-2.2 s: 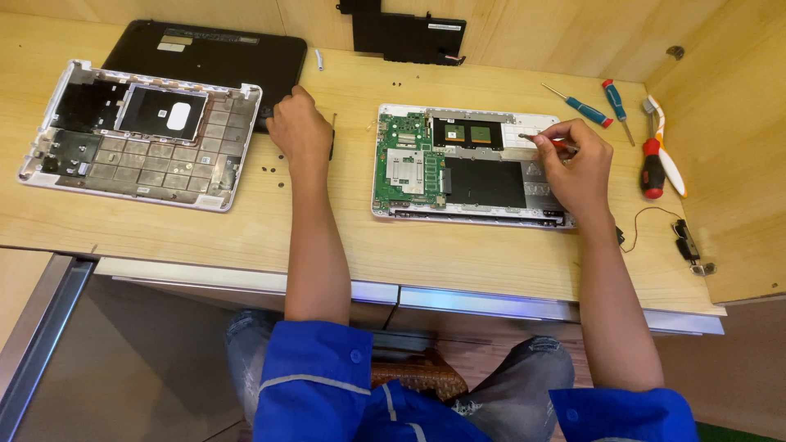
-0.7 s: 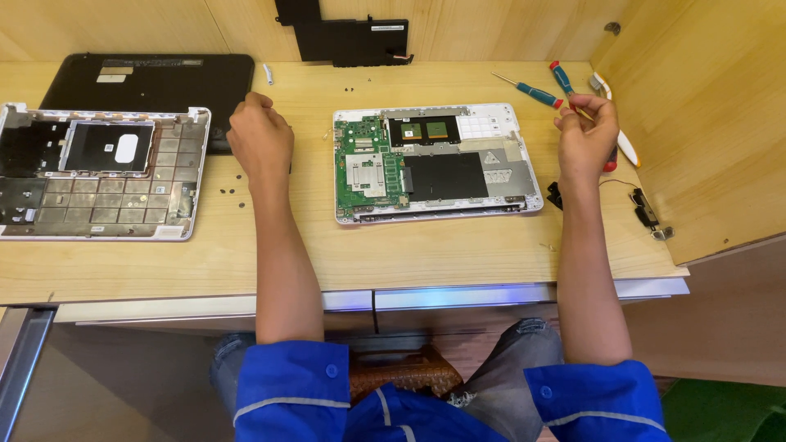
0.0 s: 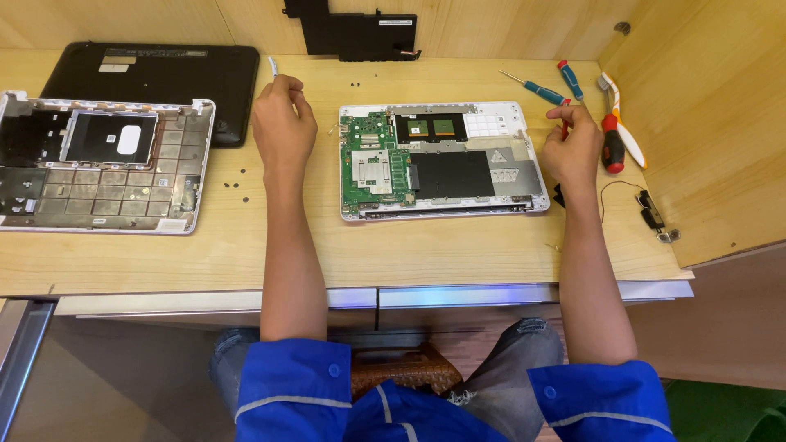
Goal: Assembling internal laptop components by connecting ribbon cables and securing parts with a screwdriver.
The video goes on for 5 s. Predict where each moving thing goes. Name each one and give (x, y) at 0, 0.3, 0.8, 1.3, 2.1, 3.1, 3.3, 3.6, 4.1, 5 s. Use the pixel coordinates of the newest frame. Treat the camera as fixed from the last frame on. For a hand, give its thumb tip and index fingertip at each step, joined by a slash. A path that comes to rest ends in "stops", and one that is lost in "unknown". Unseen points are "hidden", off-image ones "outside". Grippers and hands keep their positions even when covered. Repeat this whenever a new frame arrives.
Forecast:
red tweezers: (565, 123) (565, 124) (564, 125) (573, 124) (580, 117) (549, 135) (544, 138) (547, 135) stops
left hand: (293, 99)/(298, 89) (292, 97)/(300, 85) (358, 111)/(360, 103) (392, 133)/(377, 113) (369, 131)/(376, 118) (374, 131)/(379, 120) (379, 132)/(381, 118) (384, 134)/(384, 114) (380, 131)/(382, 115) (368, 119)/(374, 107)
right hand: (563, 131)/(551, 116) (562, 129)/(551, 114) (553, 127)/(555, 114) (565, 125)/(561, 110) (575, 101)/(563, 97) (549, 126)/(542, 116) (557, 133)/(541, 124) (547, 136)/(537, 126) (568, 142)/(556, 126) (558, 143)/(560, 134)

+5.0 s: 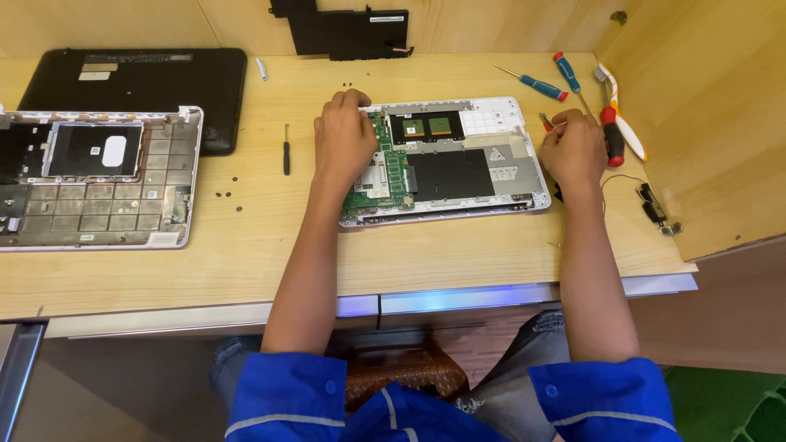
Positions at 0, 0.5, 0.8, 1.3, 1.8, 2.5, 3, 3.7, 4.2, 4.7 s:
left hand: (362, 119)/(367, 107) (314, 105)/(327, 95) (313, 109)/(325, 98) (327, 111)/(338, 105) (331, 113)/(339, 107) stops
right hand: (555, 136)/(557, 128) (565, 133)/(559, 120) (560, 135)/(557, 121) (556, 135)/(545, 114) (557, 137)/(553, 118) (562, 135)/(554, 117) (556, 136)/(551, 118) stops

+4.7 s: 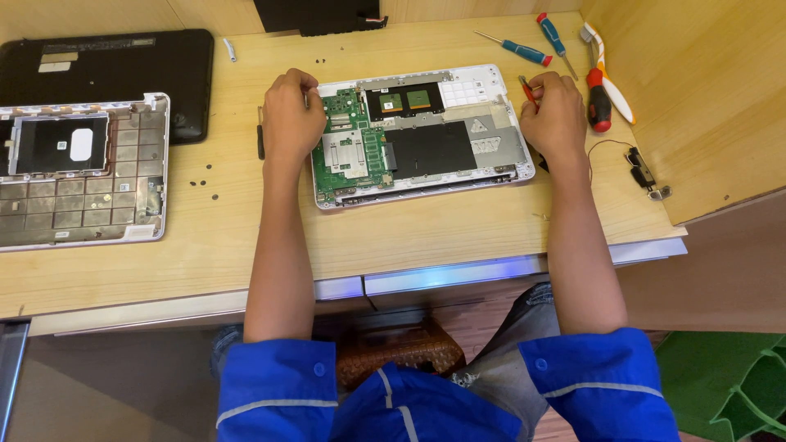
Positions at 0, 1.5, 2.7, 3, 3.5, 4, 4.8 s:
black wired speaker module with mounting tab: (640, 168) (640, 168) (640, 167) (636, 177) (656, 224) (563, 170) (496, 170)
black wired speaker module: (543, 165) (543, 165) (543, 165) (543, 165) (531, 256) (361, 221) (323, 162)
left hand: (308, 94)/(315, 89) (320, 99)/(320, 89) (332, 100)/(318, 79) (375, 105)/(368, 80) (555, 271)/(575, 207) (366, 242)/(372, 219) (322, 174)/(325, 157)
right hand: (536, 104)/(532, 86) (538, 99)/(526, 83) (633, 196)/(656, 173) (656, 195)/(657, 198) (714, 248)/(686, 242) (597, 170)/(588, 180) (524, 171)/(517, 172)

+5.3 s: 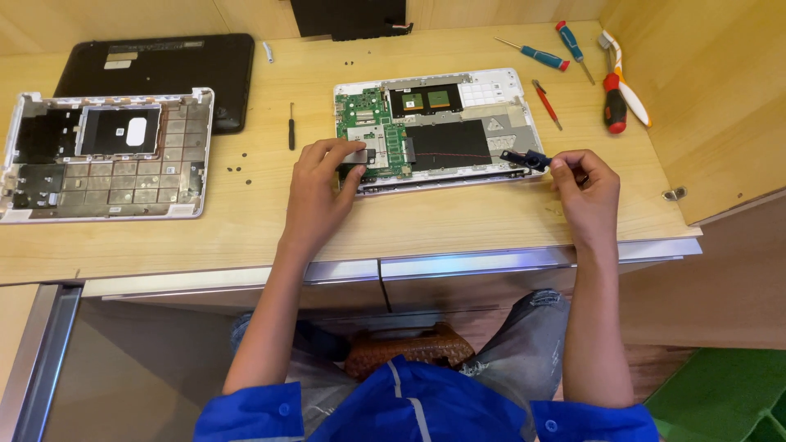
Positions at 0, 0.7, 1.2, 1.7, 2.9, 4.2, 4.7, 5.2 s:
black wired speaker module with mounting tab: (527, 160) (533, 160) (536, 137) (499, 77) (495, 83) (490, 78) (492, 79) (502, 73)
black wired speaker module: (356, 157) (461, 181) (466, 185) (360, 84) (362, 103) stops
left hand: (360, 169)/(363, 148) (459, 193)/(464, 177) (468, 186)/(469, 167) (364, 81)/(366, 65) (358, 94)/(362, 86) stops
right hand: (558, 162)/(551, 164) (562, 159)/(560, 159) (567, 135)/(561, 136) (523, 70)/(518, 75) (518, 72)/(520, 81) (496, 81)/(487, 73) (523, 66)/(500, 58) (501, 83)/(491, 71)

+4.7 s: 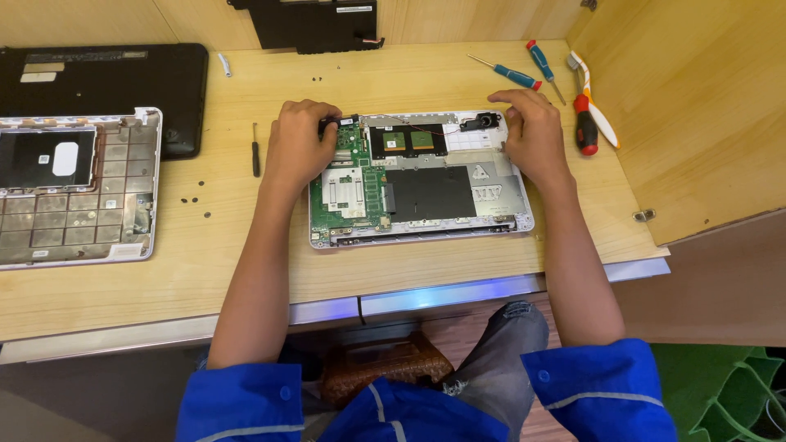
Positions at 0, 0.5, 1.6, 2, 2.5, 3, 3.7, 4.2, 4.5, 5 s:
black wired speaker module with mounting tab: (480, 122) (490, 117) (445, 129) (446, 104) (455, 192) (451, 197) (455, 126) (442, 76) (458, 71) (454, 75)
black wired speaker module: (339, 122) (340, 121) (421, 147) (435, 139) (391, 135) (313, 112) (342, 115) (345, 113) (338, 111) (339, 118)
left hand: (332, 127)/(338, 119) (332, 127)/(339, 119) (434, 132)/(435, 118) (434, 145)/(433, 129) (389, 117)/(396, 118) (326, 90)/(328, 102) (336, 125)/(343, 111) (332, 123)/(336, 118) (325, 114)/(326, 115) (324, 122)/(325, 124)
right hand: (513, 111)/(489, 101) (489, 125)/(479, 113) (443, 148)/(443, 123) (464, 111)/(448, 128) (468, 119)/(458, 113) (449, 201)/(437, 189) (470, 122)/(458, 116) (453, 86)/(446, 74) (458, 89)/(461, 68) (455, 94)/(454, 71)

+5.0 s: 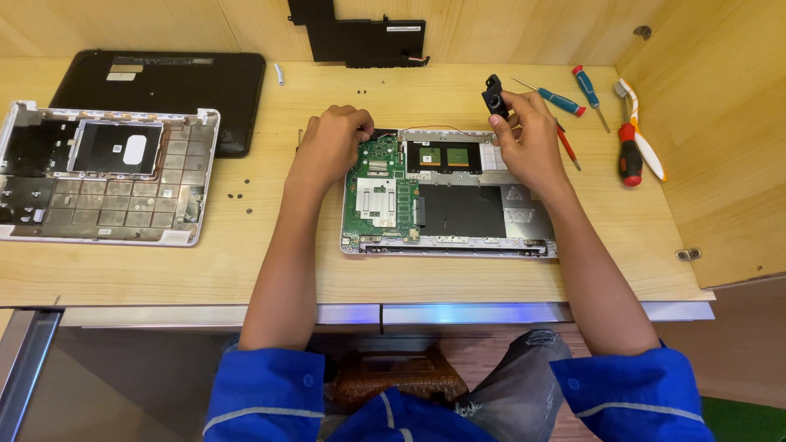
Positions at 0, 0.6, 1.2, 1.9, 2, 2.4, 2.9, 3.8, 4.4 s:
black wired speaker module with mounting tab: (495, 98) (492, 100) (505, 104) (514, 138) (514, 137) (513, 134) (509, 138) (516, 139) (517, 140)
left hand: (364, 135)/(365, 138) (356, 142)/(384, 134) (364, 154)/(379, 145) (371, 146)/(386, 142) stops
right hand: (495, 117)/(496, 95) (499, 122)/(498, 101) (497, 119)/(512, 73) (530, 131)/(538, 131) (531, 129)/(538, 132) (533, 127)/(529, 132) (527, 132)/(528, 134) (541, 135)/(531, 125) (545, 131)/(537, 124)

